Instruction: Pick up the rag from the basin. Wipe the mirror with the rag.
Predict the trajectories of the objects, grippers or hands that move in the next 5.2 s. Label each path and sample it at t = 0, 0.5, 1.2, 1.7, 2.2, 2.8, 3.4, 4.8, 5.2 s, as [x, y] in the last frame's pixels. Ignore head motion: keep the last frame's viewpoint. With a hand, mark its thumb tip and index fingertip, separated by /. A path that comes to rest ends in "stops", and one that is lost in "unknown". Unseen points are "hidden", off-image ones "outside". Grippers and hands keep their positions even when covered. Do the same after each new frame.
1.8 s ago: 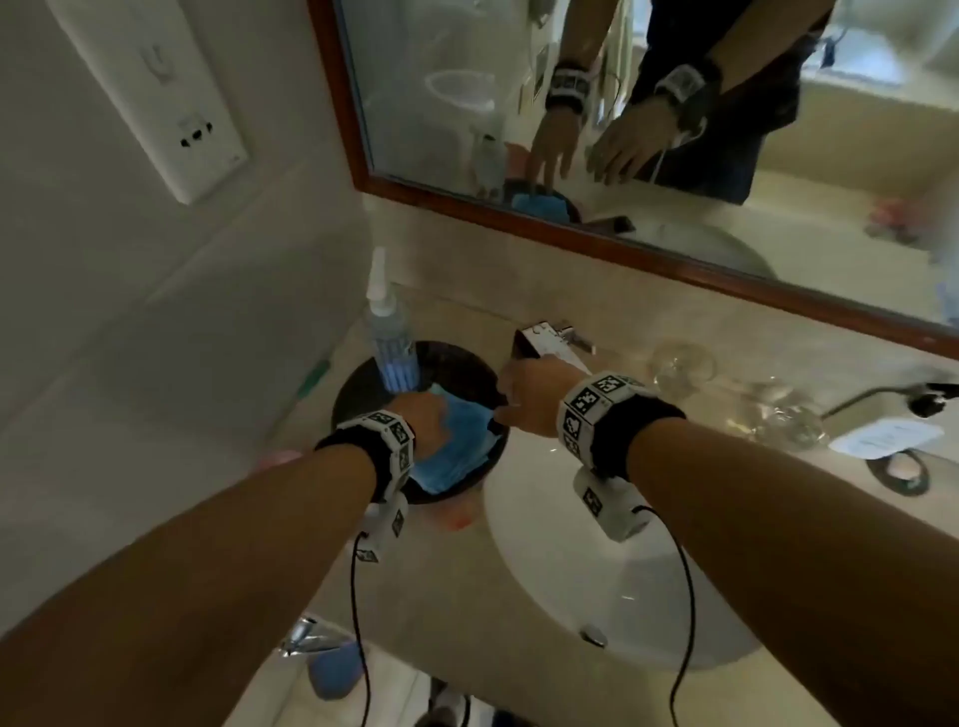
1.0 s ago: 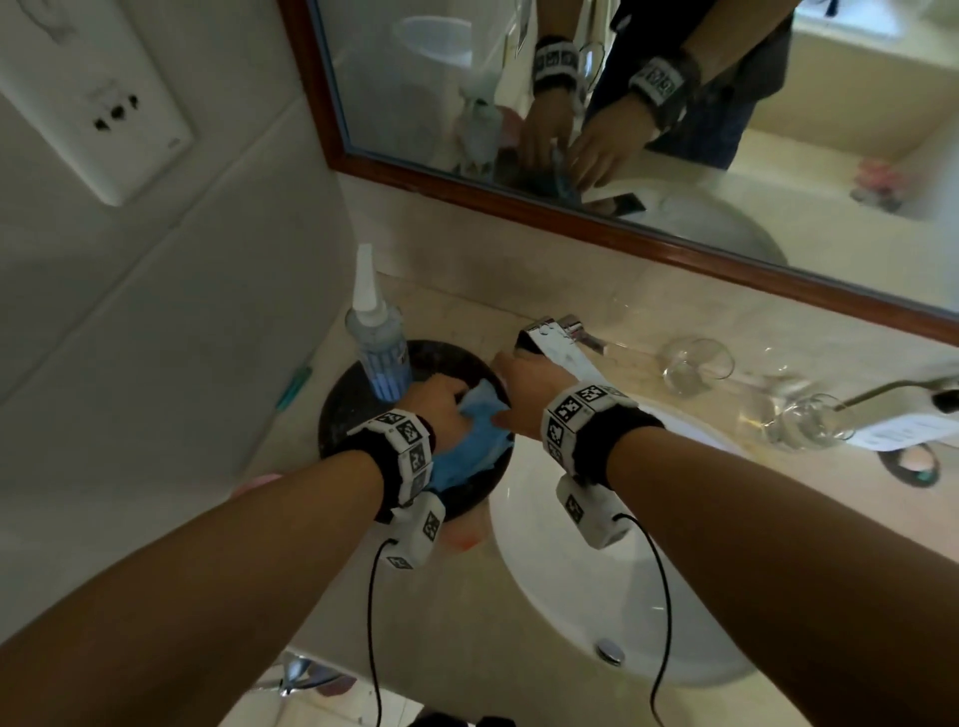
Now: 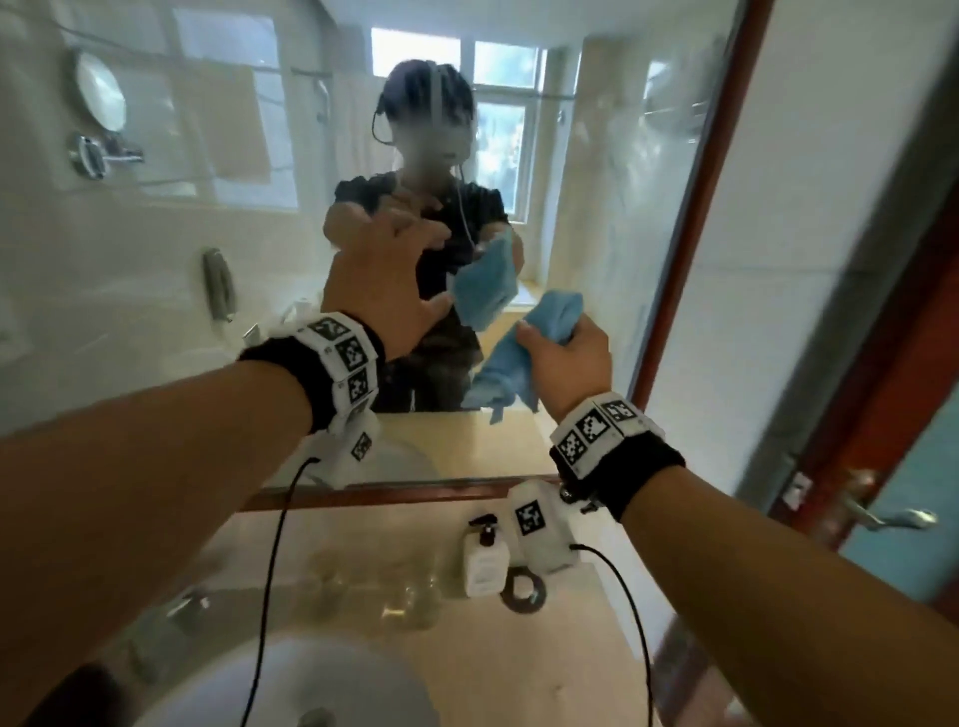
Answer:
light blue rag: [524, 348] [662, 129] [641, 102] [631, 160] [628, 217] [655, 71] [632, 208] [620, 217] [637, 203]
left hand: [457, 298]/[445, 242] [547, 215]/[565, 95] [542, 225]/[572, 97] [537, 217]/[571, 100] [539, 218]/[573, 103] [533, 216]/[572, 104] [539, 226]/[570, 104] [538, 222]/[564, 107] [537, 227]/[563, 108]
right hand: [517, 326]/[532, 334] [647, 114]/[667, 112] [615, 95]/[629, 69] [612, 151]/[632, 133] [612, 208]/[620, 205] [644, 63]/[664, 39] [631, 201]/[645, 203] [595, 208]/[611, 202] [616, 182]/[629, 183]

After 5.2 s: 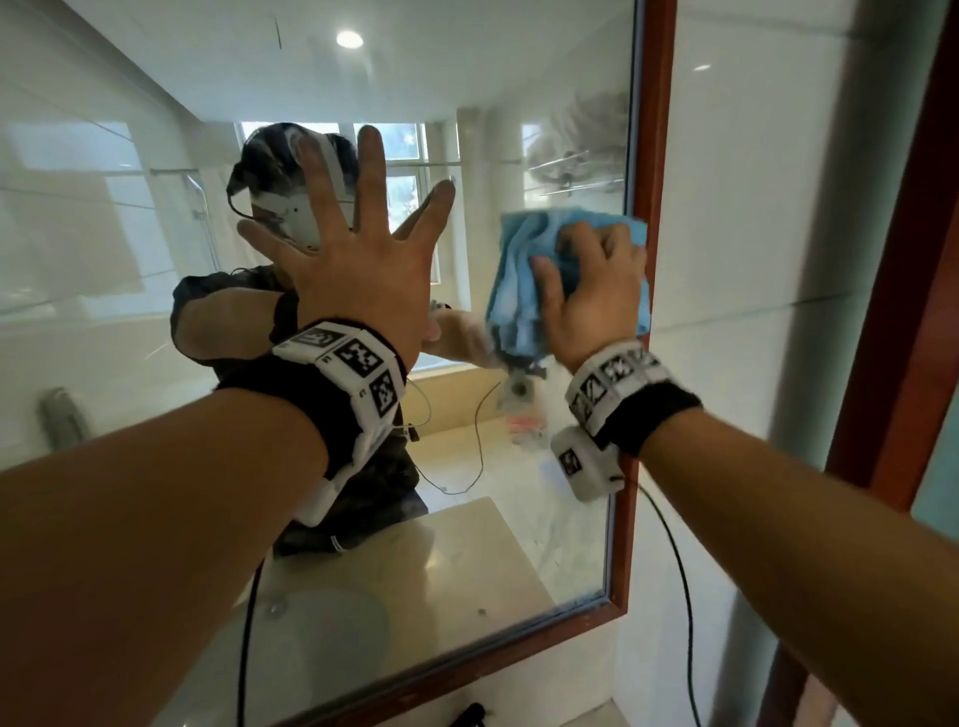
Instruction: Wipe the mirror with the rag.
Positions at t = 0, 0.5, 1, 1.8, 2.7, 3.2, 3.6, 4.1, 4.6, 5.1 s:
light blue rag: [569, 280] [574, 209] [577, 386] [573, 297] [573, 466] [570, 369] [568, 484] [569, 503] [570, 363] [569, 499]
left hand: [447, 331]/[447, 178] [438, 335]/[445, 202] [468, 409]/[472, 279] [506, 414]/[488, 285] [459, 455]/[474, 331] [446, 481]/[464, 362] [451, 475]/[467, 363] [452, 476]/[469, 366] [451, 476]/[468, 366] [450, 473]/[468, 377]
right hand: [537, 259]/[553, 257] [550, 196]/[568, 191] [550, 383]/[568, 376] [554, 281]/[569, 278] [563, 460]/[572, 450] [571, 365]/[578, 350] [569, 482]/[579, 471] [570, 497]/[573, 494] [570, 356]/[581, 342] [571, 495]/[582, 480]

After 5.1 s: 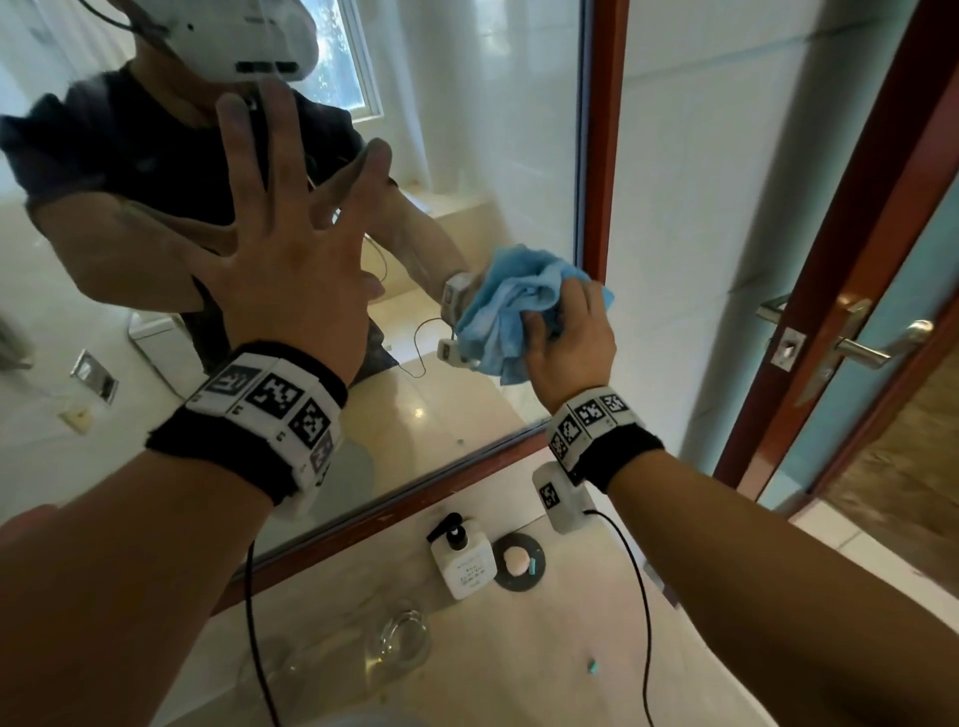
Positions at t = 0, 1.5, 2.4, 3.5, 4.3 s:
light blue rag: [529, 312] [535, 386] [444, 424] [503, 359] [462, 419]
left hand: [380, 289]/[374, 148] [393, 357]/[391, 225] [399, 354]/[389, 235] [232, 415]/[186, 268] [234, 407]/[186, 271]
right hand: [531, 307]/[543, 290] [542, 379]/[556, 361] [427, 436]/[441, 423] [507, 357]/[522, 347] [471, 425]/[483, 408]

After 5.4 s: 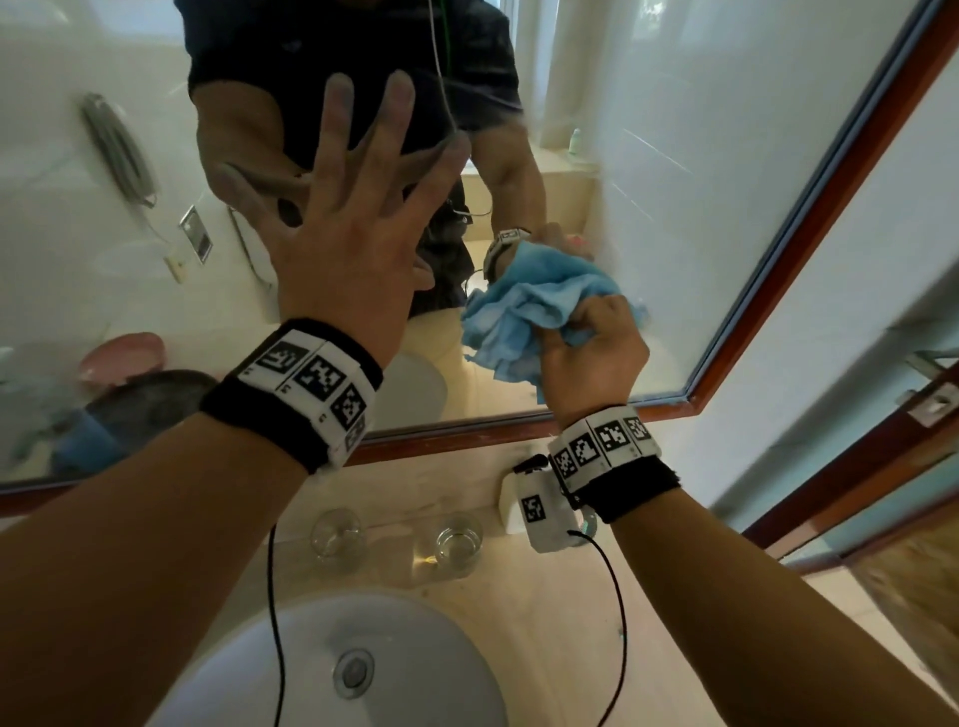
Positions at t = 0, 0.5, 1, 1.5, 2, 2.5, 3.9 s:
light blue rag: [542, 315] [519, 366] [476, 318] [455, 349] [445, 385] [387, 326] [233, 315]
left hand: [429, 284]/[454, 136] [407, 285]/[434, 145] [304, 323]/[261, 182] [299, 329]/[253, 202] [311, 357]/[262, 240] [272, 361]/[220, 248] [155, 326]/[120, 270]
right hand: [546, 319]/[557, 327] [517, 381]/[525, 386] [475, 316]/[484, 325] [454, 361]/[462, 365] [450, 405]/[451, 406] [391, 326]/[398, 328] [241, 344]/[234, 326]

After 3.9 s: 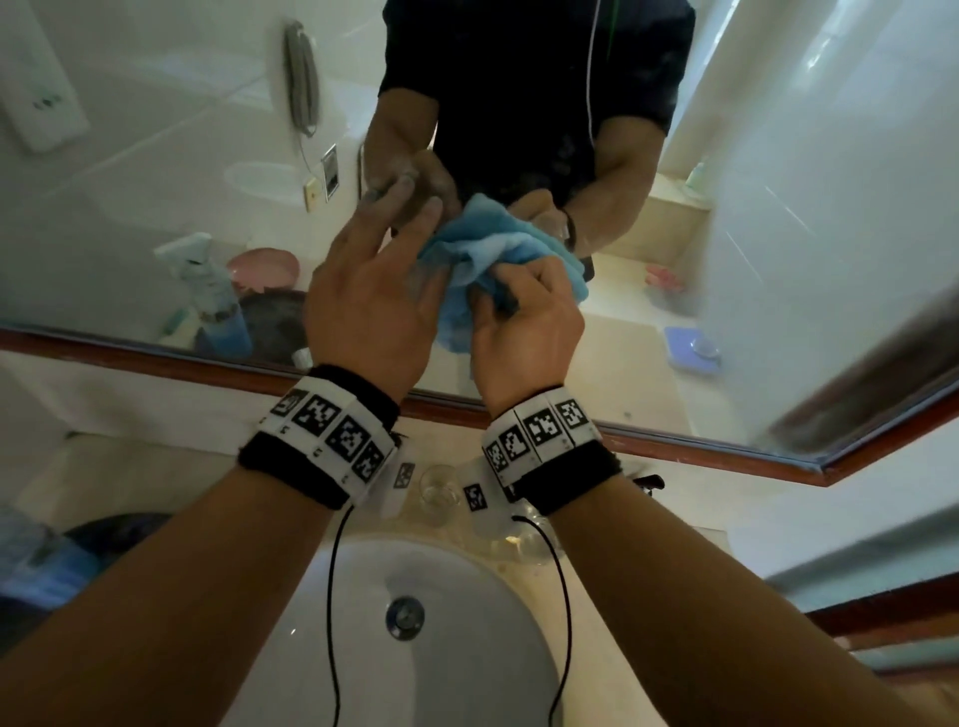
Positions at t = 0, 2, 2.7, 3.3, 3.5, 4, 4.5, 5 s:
light blue rag: [494, 267] [451, 372] [420, 366] [333, 345] [337, 348] [440, 358] [437, 359] [314, 342]
left hand: [438, 258]/[426, 201] [469, 374]/[415, 355] [470, 363]/[382, 341] [385, 344]/[299, 322] [390, 342]/[306, 325] [489, 363]/[415, 337] [480, 360]/[405, 336] [356, 335]/[280, 319]
right hand: [482, 294]/[484, 277] [476, 285]/[521, 142] [498, 293]/[531, 147] stops

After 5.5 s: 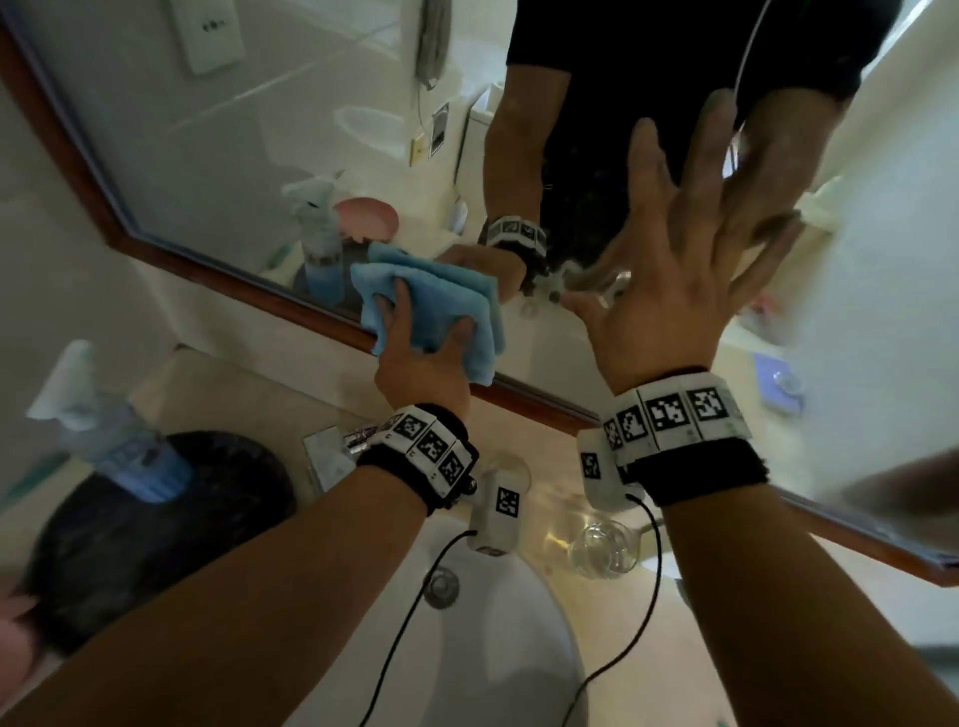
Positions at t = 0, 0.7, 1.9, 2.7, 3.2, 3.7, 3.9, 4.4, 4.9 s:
light blue rag: [429, 313] [323, 277] [337, 212] [220, 240] [160, 216] outside outside outside hidden
left hand: [470, 315]/[398, 283] [358, 279]/[292, 250] [394, 251]/[343, 181] [246, 239]/[185, 211] [173, 197]/[114, 177] outside outside unknown
right hand: [555, 283]/[655, 134] [438, 213]/[548, 83] [445, 235]/[539, 86] [406, 220]/[528, 86] unknown

